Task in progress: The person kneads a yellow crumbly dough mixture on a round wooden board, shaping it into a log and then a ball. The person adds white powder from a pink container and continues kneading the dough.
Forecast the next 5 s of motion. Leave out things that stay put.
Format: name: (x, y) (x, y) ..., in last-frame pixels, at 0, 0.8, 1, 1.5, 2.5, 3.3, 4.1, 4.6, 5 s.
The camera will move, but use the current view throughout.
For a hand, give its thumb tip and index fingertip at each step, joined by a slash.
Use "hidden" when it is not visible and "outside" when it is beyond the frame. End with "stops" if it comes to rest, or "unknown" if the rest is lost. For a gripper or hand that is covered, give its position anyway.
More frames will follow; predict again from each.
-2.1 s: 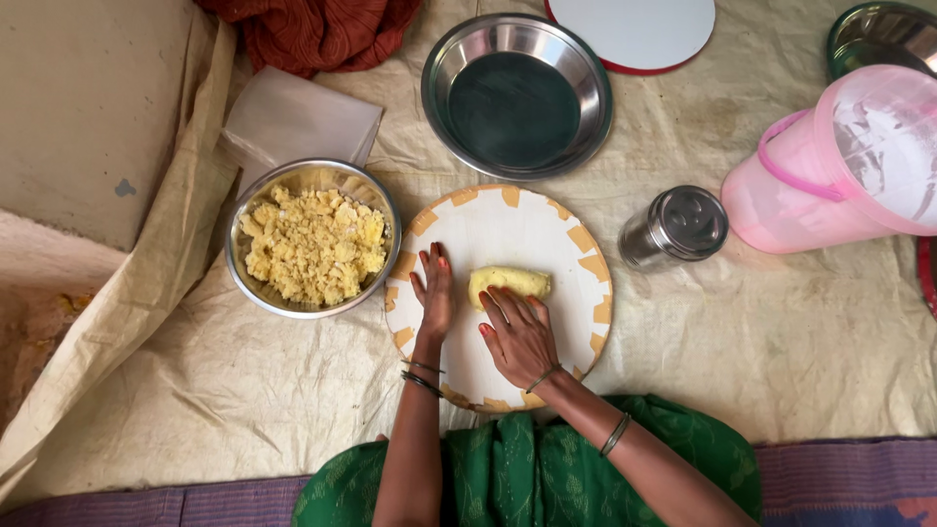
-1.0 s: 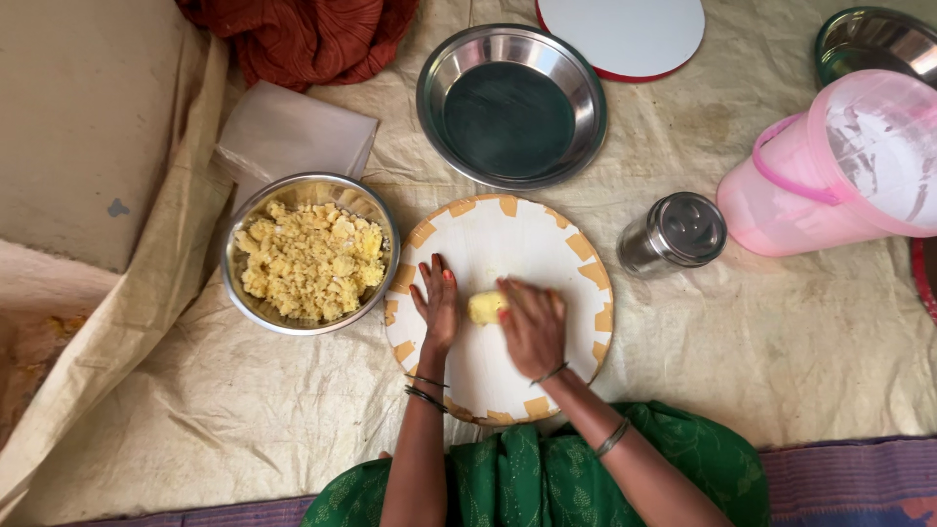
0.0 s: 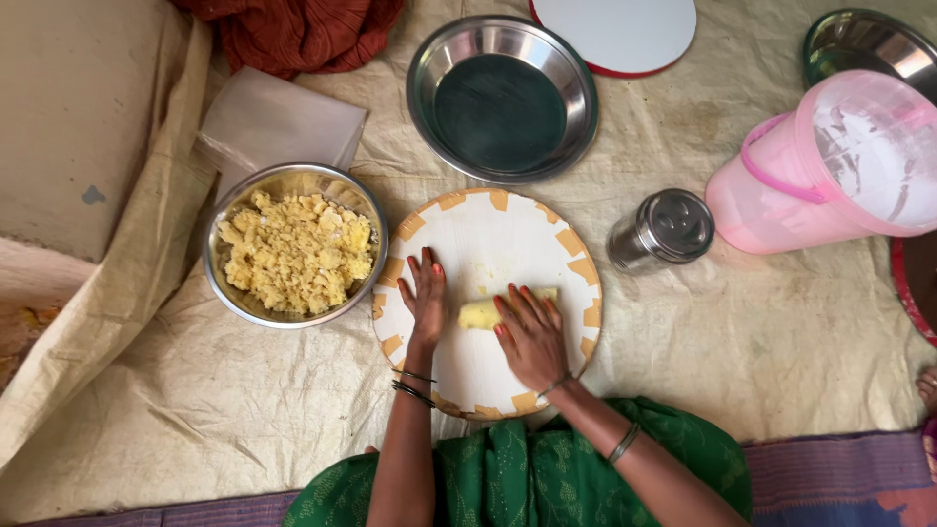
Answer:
yellow dough piece: (507, 307) (503, 287) (504, 291) (492, 247) (507, 284) (494, 263) (510, 297) (500, 264) (501, 285)
left hand: (438, 268)/(425, 250) (435, 266)/(425, 249) (436, 266)/(427, 248) (443, 263)/(429, 245) (478, 265)/(465, 240) (444, 264)/(424, 242) stops
right hand: (493, 333)/(493, 297) (455, 312)/(455, 276) (485, 308)/(486, 274) (499, 203)/(505, 179) (535, 255)/(514, 240) (453, 278)/(458, 251) (483, 329)/(480, 290) (450, 238)/(468, 201) (453, 306)/(481, 251)

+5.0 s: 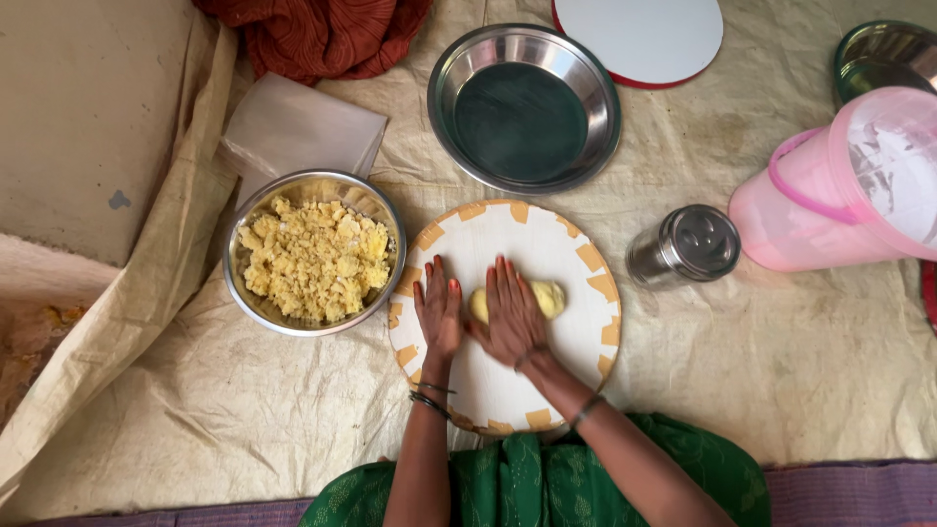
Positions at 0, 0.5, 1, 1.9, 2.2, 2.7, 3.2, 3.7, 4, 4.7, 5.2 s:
yellow dough piece: (515, 302) (513, 292) (512, 301) (525, 295) (518, 290) (514, 268) (518, 300) (515, 283) (516, 307) (509, 276) (512, 297)
left hand: (457, 280)/(435, 256) (458, 281)/(436, 256) (458, 285)/(434, 259) (438, 280)/(437, 271) (432, 284)/(423, 279) (424, 272)/(408, 285) (418, 272)/(411, 283) (417, 277)/(406, 283) (424, 280)/(410, 283) (434, 277)/(412, 279) (436, 279)/(412, 277)
right hand: (466, 322)/(494, 266) (499, 280)/(514, 236) (510, 320)/(534, 269) (519, 315)/(519, 273) (469, 323)/(492, 275) (458, 251)/(482, 209) (450, 319)/(471, 273) (434, 276)/(453, 237) (463, 332)/(478, 288) (470, 265)/(500, 224) (497, 295)/(520, 252)

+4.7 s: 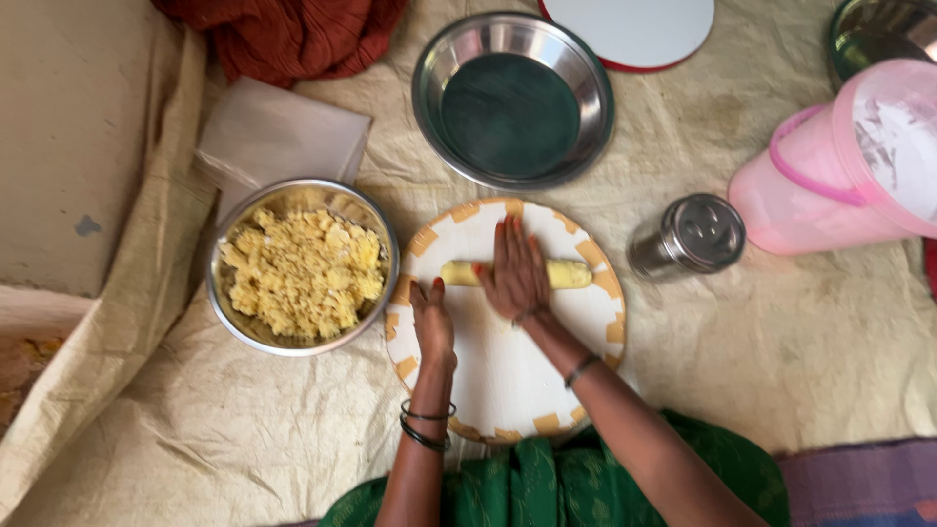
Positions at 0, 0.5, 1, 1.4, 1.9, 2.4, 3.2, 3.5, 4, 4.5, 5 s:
yellow dough piece: (515, 274) (520, 295) (522, 298) (526, 316) (524, 293) (519, 278) (503, 264) (514, 276) (530, 318) (517, 276) (524, 302)
left hand: (437, 280)/(413, 281) (439, 282)/(413, 279) (437, 282)/(415, 280) (445, 283)/(417, 280) (452, 279)/(414, 262) (469, 292)/(451, 269) (446, 289)/(424, 280) (446, 285)/(426, 277) (441, 289)/(424, 281) (444, 290)/(426, 280) (470, 290)/(435, 275)
right hand: (474, 264)/(504, 219) (503, 294)/(525, 247) (502, 307)/(525, 259) (549, 303)/(552, 261) (573, 248)/(555, 221) (573, 267)/(558, 246) (470, 255)/(480, 215) (479, 277)/(477, 245) (504, 347)/(510, 317) (461, 259)/(474, 221) (562, 259)/(551, 258)

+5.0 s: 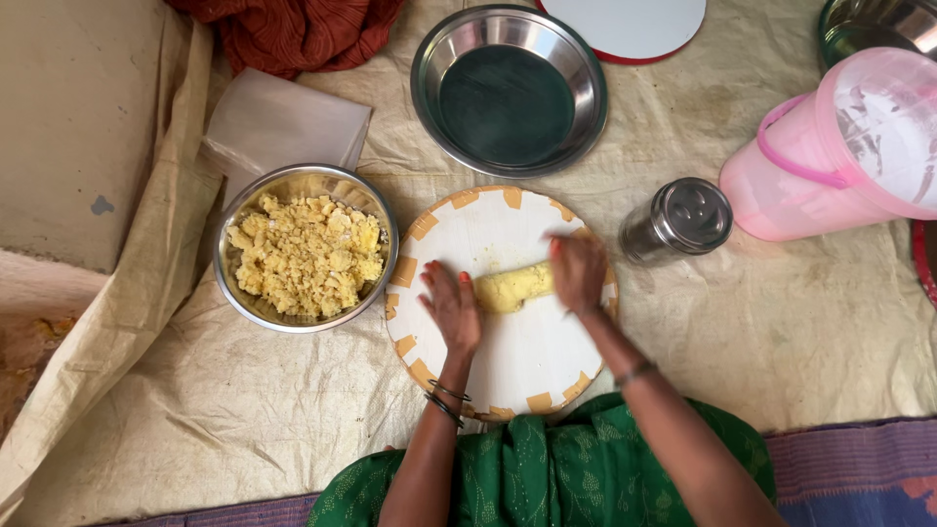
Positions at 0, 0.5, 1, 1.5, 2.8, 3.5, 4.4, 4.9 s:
yellow dough piece: (517, 285) (505, 288) (492, 254) (500, 281) (521, 287) (504, 258) (505, 241) (514, 276)
left hand: (465, 272)/(432, 260) (469, 265)/(474, 251) (425, 262)/(418, 254) (441, 262)/(424, 255) (439, 264)/(430, 252) (441, 263)/(428, 254) (441, 262)/(428, 254) (460, 267)/(426, 254)
right hand: (553, 243)/(543, 244) (497, 311)/(511, 275) (463, 215)/(486, 177) (489, 285)/(491, 251) (481, 331)/(478, 293) (486, 229)/(502, 191) (457, 204)/(474, 170) (559, 233)/(551, 208)

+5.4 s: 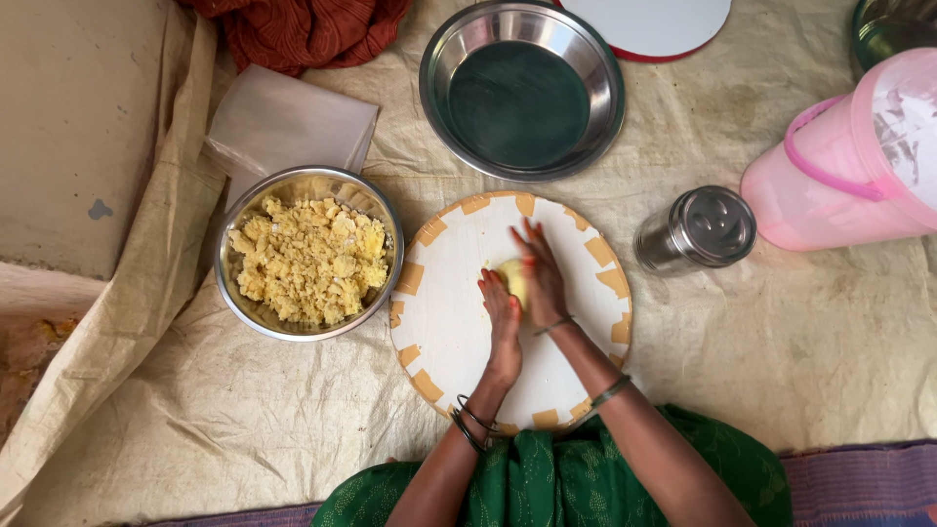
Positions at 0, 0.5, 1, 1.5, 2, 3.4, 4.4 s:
yellow dough piece: (515, 281) (500, 301) (490, 251) (519, 309) (507, 244) (522, 314) (520, 325)
left hand: (511, 297)/(489, 269) (434, 271)/(424, 256) (433, 274)/(423, 260) (435, 277)/(426, 261) (436, 274)/(428, 255) (447, 289)/(448, 283) (433, 277)/(407, 295)
right hand: (527, 261)/(512, 230) (467, 328)/(479, 281) (456, 232)/(458, 190) (502, 348)/(495, 311) (463, 217)/(480, 194) (531, 338)/(543, 299) (501, 368)/(526, 313)

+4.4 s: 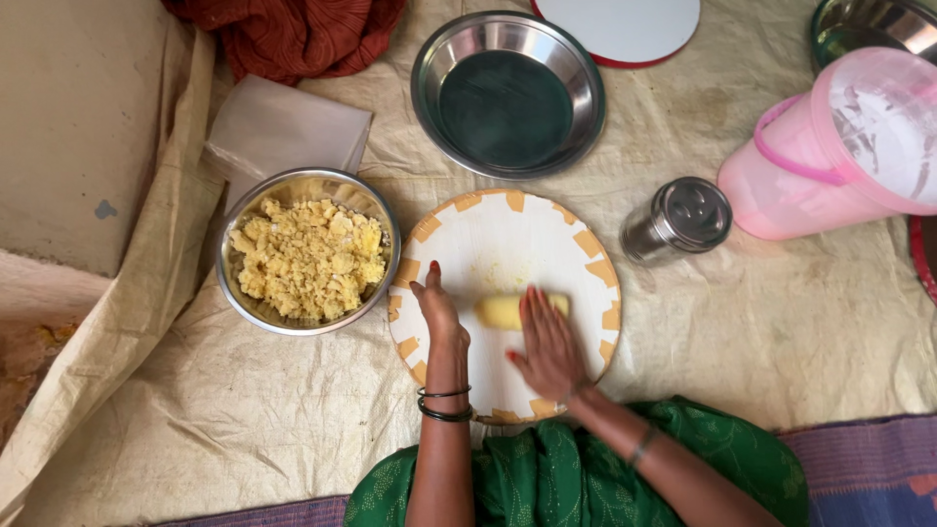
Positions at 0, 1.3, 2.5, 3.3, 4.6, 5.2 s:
yellow dough piece: (521, 310) (511, 254) (509, 285) (504, 275) (517, 285) (515, 287)
right hand: (504, 352)/(526, 299) (452, 216)/(485, 181) (456, 291)/(478, 247) (514, 250)/(526, 210) (489, 305)/(509, 258) (489, 315)/(511, 266)

